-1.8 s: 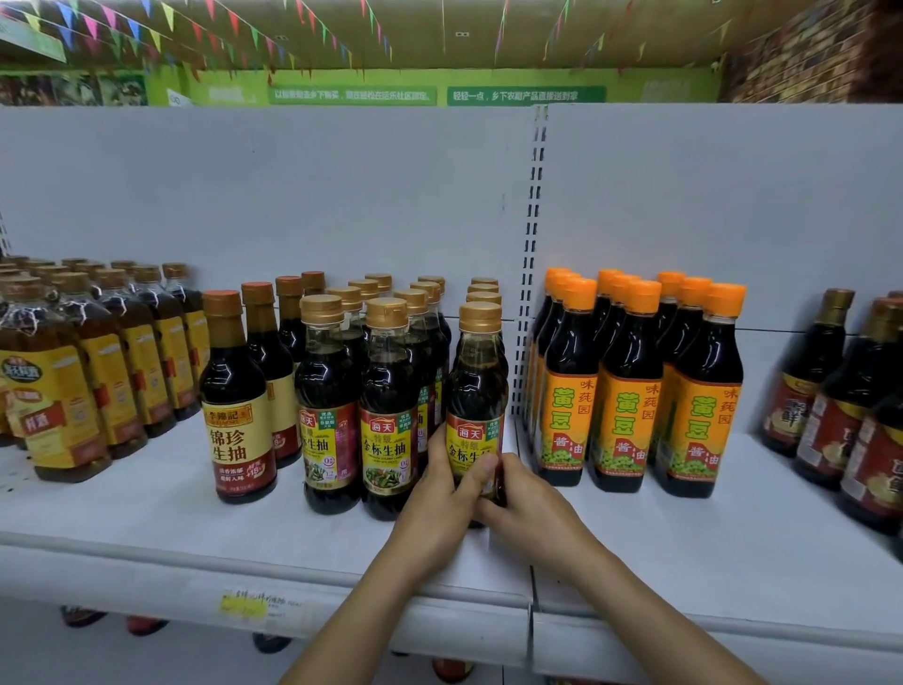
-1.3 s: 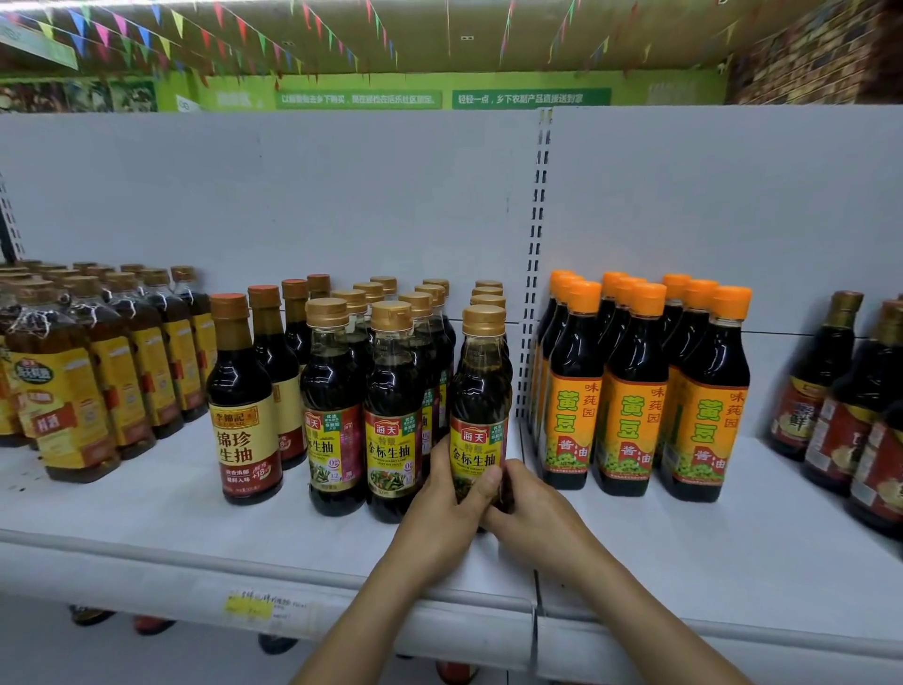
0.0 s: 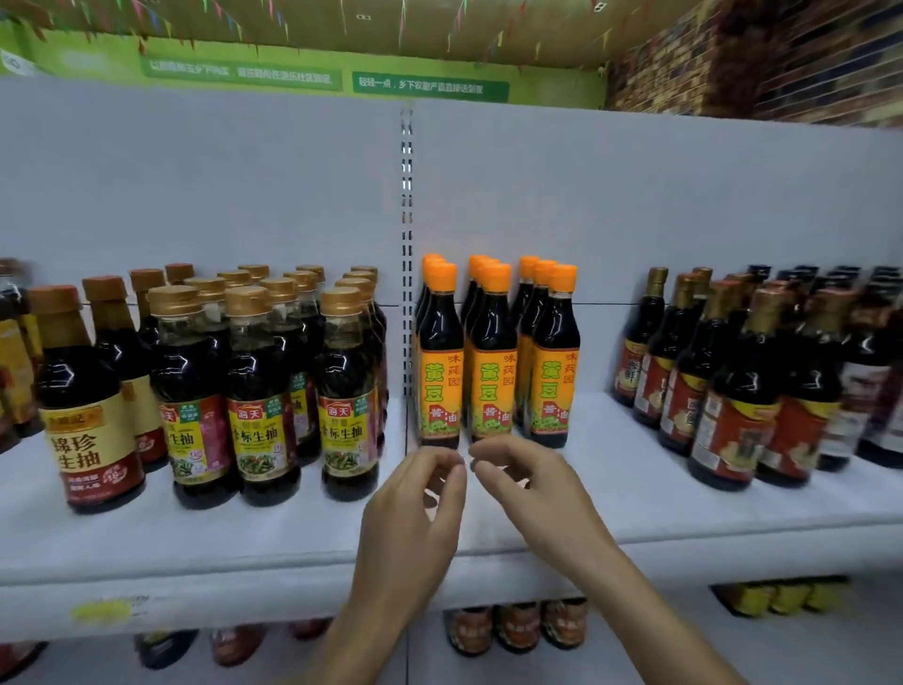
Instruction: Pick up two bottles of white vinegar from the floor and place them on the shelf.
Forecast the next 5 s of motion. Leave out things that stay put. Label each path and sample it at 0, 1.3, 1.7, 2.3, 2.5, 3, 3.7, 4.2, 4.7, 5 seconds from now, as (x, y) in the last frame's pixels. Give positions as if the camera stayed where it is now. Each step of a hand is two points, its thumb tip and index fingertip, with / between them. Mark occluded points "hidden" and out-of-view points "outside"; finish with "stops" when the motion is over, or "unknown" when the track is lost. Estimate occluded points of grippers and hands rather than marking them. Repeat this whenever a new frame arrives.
left hand: (462, 467)/(471, 469) outside outside outside outside outside outside outside outside outside
right hand: (479, 458)/(466, 447) outside outside outside outside outside outside outside outside outside

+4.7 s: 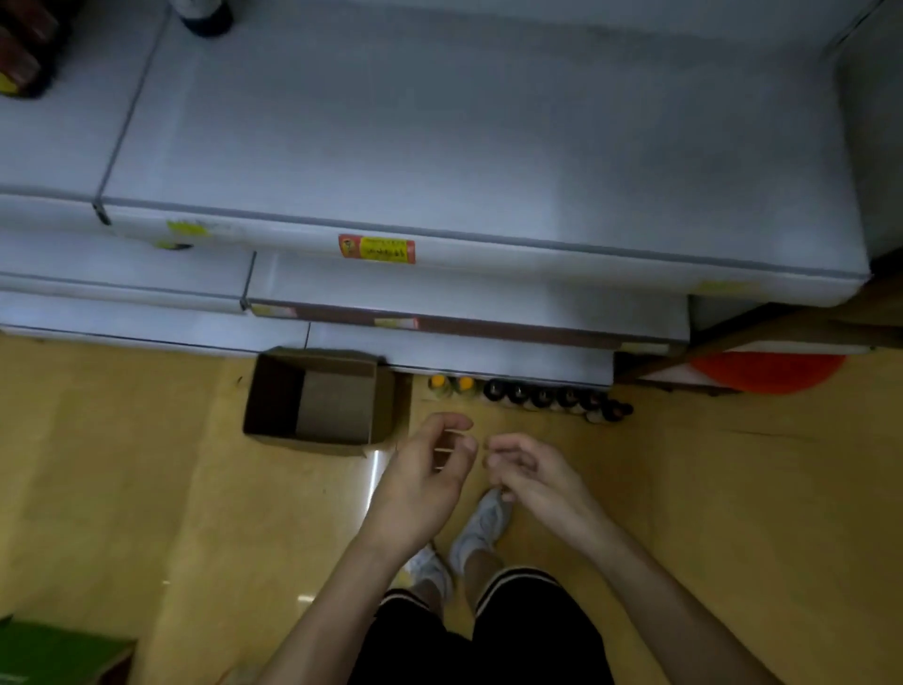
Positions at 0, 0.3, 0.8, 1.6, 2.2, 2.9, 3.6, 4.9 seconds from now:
white vinegar bottle with orange cap: (439, 386) (439, 386) (439, 386) (436, 385) (439, 389) (428, 396) (421, 415) (372, 496)
white vinegar bottle with orange cap: (467, 387) (467, 387) (467, 387) (454, 389) (457, 391) (449, 398) (444, 417) (427, 485)
left hand: (468, 436)/(473, 425) (424, 437)/(429, 426) (443, 423)/(445, 415) (447, 386)/(444, 372) (446, 388)/(446, 380) (438, 377)/(434, 379) (427, 376)/(430, 387) (375, 405)/(391, 429)
right hand: (488, 458)/(480, 447) (440, 459)/(432, 450) (455, 418)/(451, 411) (454, 389)/(453, 368) (457, 390)/(456, 381) (447, 383)/(453, 379) (439, 383)/(437, 388) (403, 416)/(401, 431)

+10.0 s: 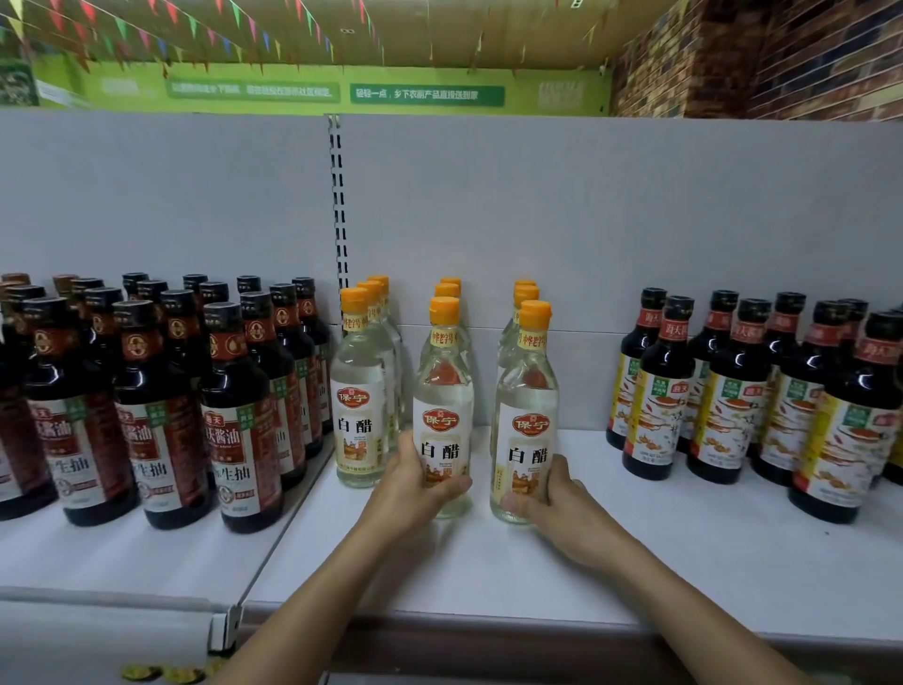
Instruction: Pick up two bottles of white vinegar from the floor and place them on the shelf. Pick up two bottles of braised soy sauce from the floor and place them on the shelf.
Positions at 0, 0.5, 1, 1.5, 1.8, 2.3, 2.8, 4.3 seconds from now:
white vinegar bottle with orange cap: (443, 412) (443, 394) (444, 393) (447, 394) (446, 395) (442, 397) (440, 398) (633, 488)
white vinegar bottle with orange cap: (525, 417) (517, 400) stops
left hand: (471, 484)/(433, 442) (461, 465)/(427, 412) (462, 463)/(420, 404) (468, 463)/(445, 423) (465, 463)/(444, 429) (457, 460)/(434, 436) (460, 486)/(429, 433) outside
right hand: (498, 495)/(526, 466) (498, 469)/(529, 445) (494, 464)/(517, 446) (493, 472)/(514, 452) (506, 499)/(517, 457) (508, 512)/(526, 455) (505, 514)/(523, 455) outside

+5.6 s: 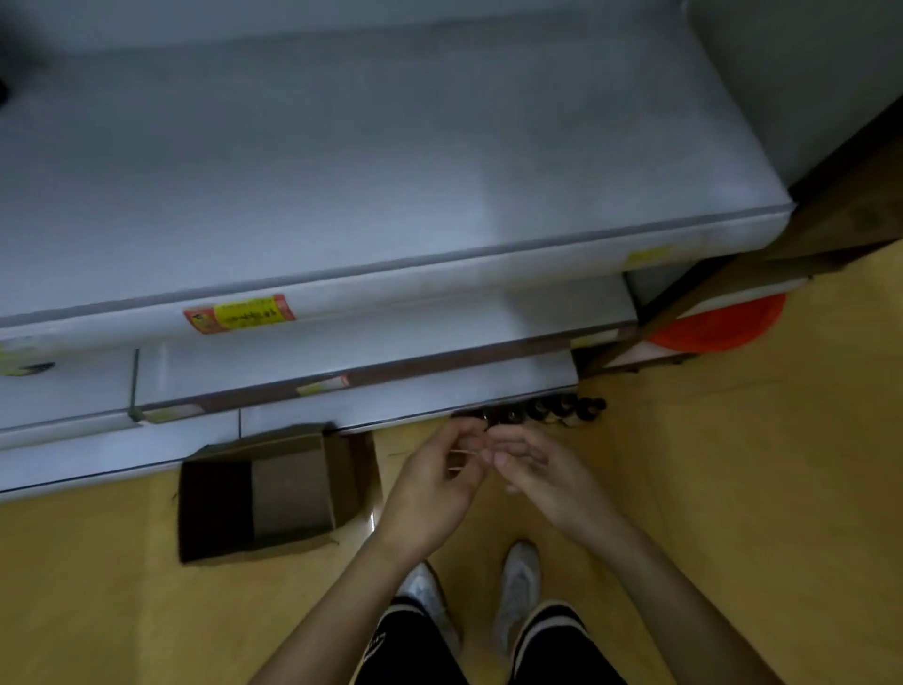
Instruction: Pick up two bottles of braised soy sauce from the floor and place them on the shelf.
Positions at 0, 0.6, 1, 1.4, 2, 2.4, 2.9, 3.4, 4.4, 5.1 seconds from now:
braised soy sauce bottle with black cap: (485, 418) (485, 418) (465, 432) (466, 434) (465, 440) (464, 445) (455, 458) (455, 460) (456, 479) (470, 622)
braised soy sauce bottle with black cap: (511, 415) (511, 415) (478, 430) (477, 431) (481, 439) (481, 443) (472, 450) (476, 461) (473, 476) (525, 611)
left hand: (485, 451)/(489, 423) (485, 447)/(485, 432) (470, 427)/(463, 406) (472, 429)/(467, 405) (471, 425)/(468, 415) (472, 424)/(468, 419) (466, 412)/(459, 420) (461, 404)/(462, 415) (459, 426)/(463, 445) (481, 499)/(487, 530)
right hand: (491, 451)/(485, 432) (487, 444)/(483, 428) (479, 423)/(477, 407) (477, 422)/(476, 400) (479, 421)/(479, 413) (477, 419)/(478, 412) (473, 412)/(473, 412) (471, 408)/(468, 419) (471, 431)/(466, 449) (500, 507)/(498, 537)

